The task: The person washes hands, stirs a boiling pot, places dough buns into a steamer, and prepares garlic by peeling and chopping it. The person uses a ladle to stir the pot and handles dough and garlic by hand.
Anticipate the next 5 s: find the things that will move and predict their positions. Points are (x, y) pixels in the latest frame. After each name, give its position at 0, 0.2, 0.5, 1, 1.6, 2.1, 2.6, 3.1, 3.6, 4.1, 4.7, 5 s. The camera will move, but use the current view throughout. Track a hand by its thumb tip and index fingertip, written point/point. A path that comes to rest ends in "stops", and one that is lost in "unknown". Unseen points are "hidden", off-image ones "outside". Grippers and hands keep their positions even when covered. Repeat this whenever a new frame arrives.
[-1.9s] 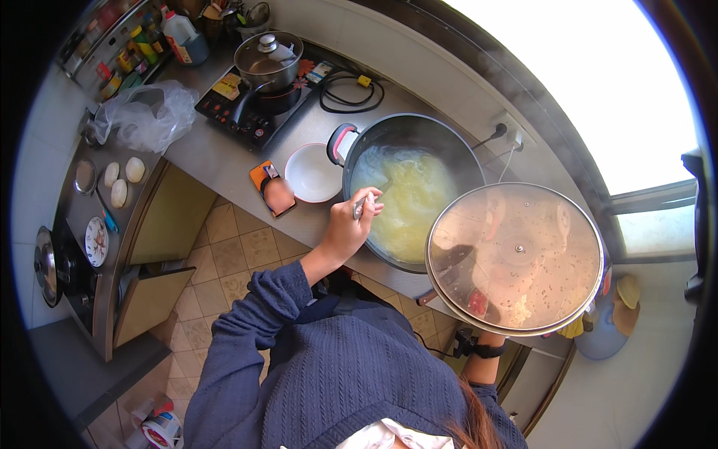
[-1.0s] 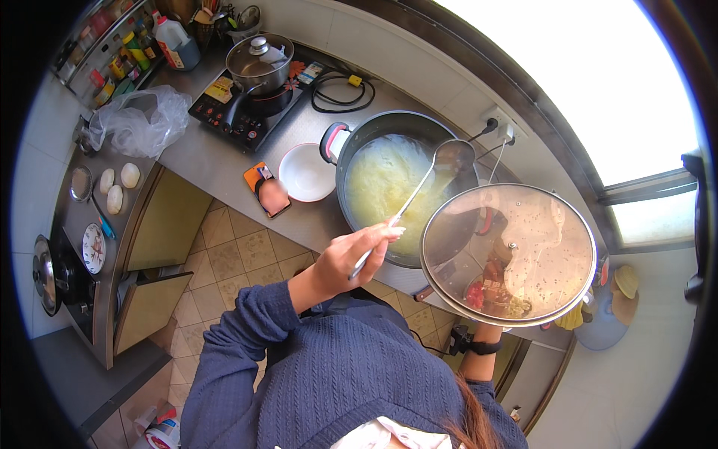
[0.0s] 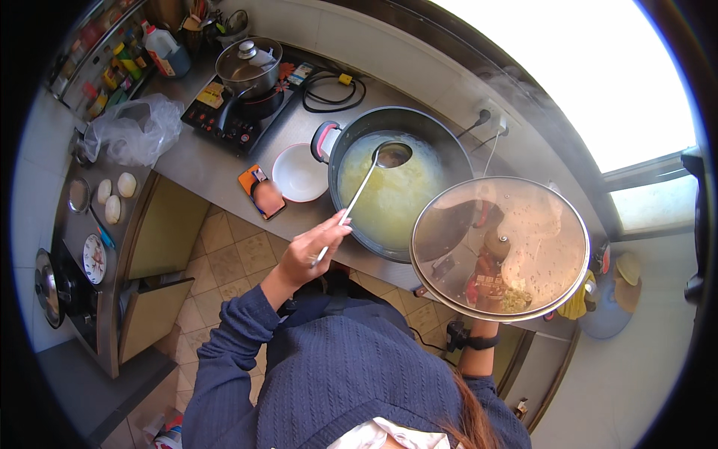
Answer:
metal ladle: (365, 183) (343, 171) (250, 167) (277, 198) (293, 187) (305, 165) (306, 169) (300, 200) stops
large glass pot lid: (500, 248) (499, 248) (500, 246) (498, 242) (508, 245) (531, 289) (518, 363) (514, 401) (516, 423) (530, 395) (545, 369) (554, 358)
left hand: (339, 238)/(345, 227) (289, 223)/(302, 214) (184, 242)/(200, 228) (247, 233)/(251, 232) (280, 232)/(279, 230) (304, 206)/(299, 201) (292, 212)/(278, 188) (317, 252)/(312, 228) (436, 332)/(445, 324) (489, 327)/(493, 327) (513, 328)/(516, 326) (526, 319)/(515, 307)
right hand: (513, 257)/(499, 248) (512, 255)/(498, 246) (511, 256)/(497, 246) (509, 255)/(496, 245) (515, 275)/(504, 263) (537, 311)/(531, 293) (519, 374)/(516, 354) (503, 406)/(502, 390) (489, 427)/(490, 412) (506, 407)/(508, 392) (524, 380)/(529, 368) (535, 366)/(538, 354)

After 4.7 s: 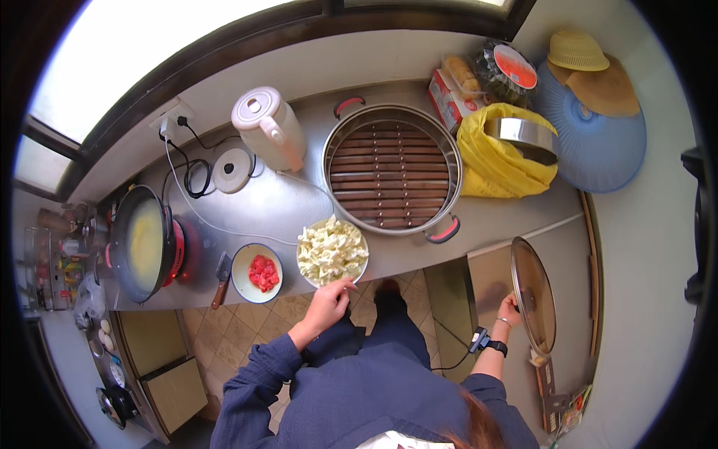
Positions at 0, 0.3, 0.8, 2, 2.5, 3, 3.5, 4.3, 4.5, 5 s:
large glass pot lid: (533, 296) (549, 267) (555, 265) stops
metal steamer tray with red handles: (392, 169) (392, 169) (391, 169) (400, 182) (220, 256) (144, 269) (126, 249) (126, 244) stops
left hand: (346, 292)/(352, 288) (397, 259)/(379, 248) (405, 228)/(403, 223) (383, 255)/(384, 250) (231, 330)/(225, 305) (168, 334)/(171, 328) (131, 307)/(135, 302) (123, 296)/(130, 290) (122, 301)/(130, 290) (142, 308)/(148, 301)
right hand: (530, 311)/(527, 292) (543, 280)/(537, 262) (532, 291)/(525, 271) (500, 272)/(485, 264) (400, 297)/(401, 297) (305, 326)/(308, 320) (184, 286)/(188, 278) (165, 272)/(176, 253) (168, 270)/(183, 254) (226, 298)/(231, 295)

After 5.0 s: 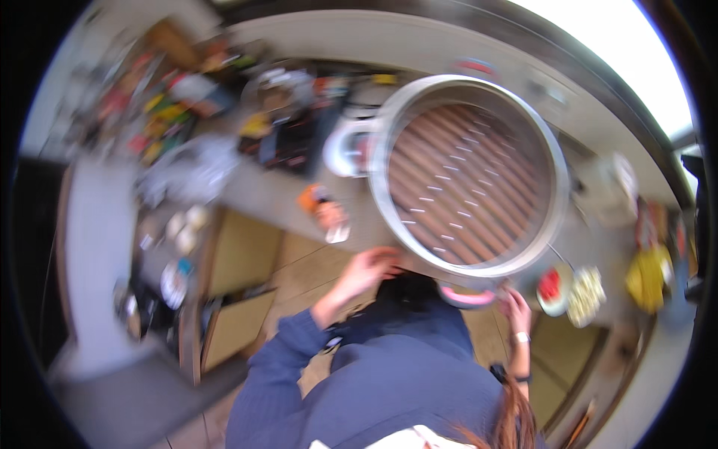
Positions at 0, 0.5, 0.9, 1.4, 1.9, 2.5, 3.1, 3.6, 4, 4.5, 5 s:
white dough bun: (186, 240) (186, 240) (186, 240) (185, 240) (416, 229) (468, 225) stops
white dough bun: (197, 217) (197, 217) (197, 217) (197, 217) (197, 217) (197, 217) (200, 219) (192, 223) (244, 174) (440, 179) (433, 180)
left hand: (390, 262)/(396, 252) (263, 272)/(253, 263) (199, 252)/(184, 258) (192, 245)/(187, 247) (394, 261)/(398, 203) (372, 198)/(371, 157) (208, 220)/(192, 234) (188, 215)/(192, 217) (237, 196)/(243, 158) (441, 204)/(437, 138) (234, 197)/(215, 186)
right hand: (509, 295)/(505, 290) (514, 301)/(512, 305) (483, 312)/(481, 312) (468, 307)/(467, 306) (473, 290)/(471, 290) (483, 295)/(479, 294) (444, 299)/(443, 297) (444, 305)/(444, 302) (460, 292)/(460, 291) (470, 301)/(466, 300) (471, 292)/(469, 290)

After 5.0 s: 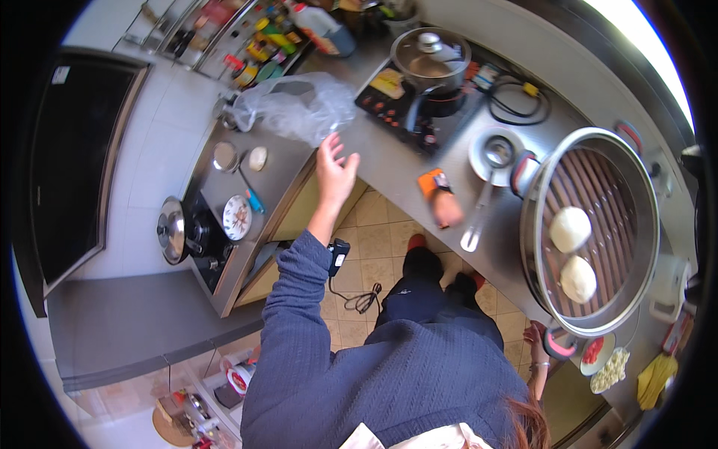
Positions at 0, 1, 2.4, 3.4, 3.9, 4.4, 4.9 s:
white dough bun: (258, 158) (263, 163) (606, 245) stops
left hand: (356, 157)/(335, 136) (271, 170)/(254, 172) (591, 257)/(603, 218) (497, 358)/(511, 352) (534, 404)/(536, 401) (559, 426)/(561, 422) (567, 434)/(568, 430)
right hand: (534, 326)/(532, 323) (515, 330)/(514, 329) (536, 335)/(535, 331) (510, 416)/(511, 412) outside/(551, 446) (601, 446)/(601, 440) outside

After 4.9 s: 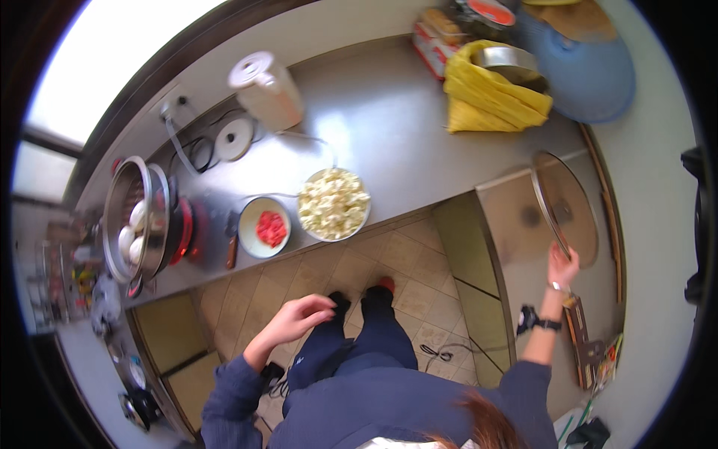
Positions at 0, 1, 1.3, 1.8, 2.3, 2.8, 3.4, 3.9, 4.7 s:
large glass pot lid: (564, 209) (146, 349) (92, 356) (116, 229) (134, 219) (132, 220) (127, 224) (127, 224) hidden
left hand: (330, 314)/(336, 307) (130, 364)/(126, 336) (81, 357)/(77, 339) (101, 225)/(94, 211) (118, 216)/(112, 200) (111, 221)/(99, 202) (142, 367)/(134, 361) (183, 413)/(181, 411) (184, 410)/(183, 407)
right hand: (571, 250)/(567, 240) (290, 323)/(277, 300) (302, 286)/(297, 278) (270, 299)/(267, 293) (268, 293)/(268, 289) (258, 287)/(258, 284) (204, 303)/(207, 297) (167, 280)/(159, 257) (148, 323)/(144, 303)

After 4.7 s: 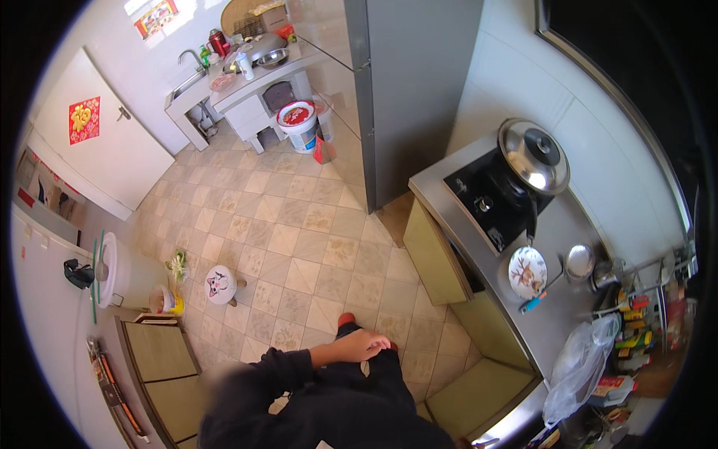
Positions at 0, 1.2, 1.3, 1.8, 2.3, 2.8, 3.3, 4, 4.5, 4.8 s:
smartphone with orange screen: hidden (217, 77) (215, 70) (212, 65) (232, 34) (246, 36) (249, 37) (242, 45) (234, 42) (215, 47)
garlic bulb: hidden hidden hidden hidden hidden hidden hidden (341, 42) (299, 23) (273, 24)
left hand: (380, 349)/(387, 346) (239, 148)/(242, 144) (232, 141)/(235, 138) (217, 119)/(220, 119) (224, 78)/(229, 80) (244, 56)/(243, 58) (244, 62)/(246, 65) (236, 70)/(239, 75) (228, 74)/(232, 80) (215, 88)/(219, 92)
right hand: (467, 427)/(485, 429) (296, 124)/(297, 125) (295, 117)/(295, 119) (300, 88)/(300, 90) (330, 49)/(331, 50) (336, 38)/(337, 38) (336, 44)/(335, 42) (339, 42)/(343, 40) (297, 26)/(303, 18) (272, 26)/(278, 19)

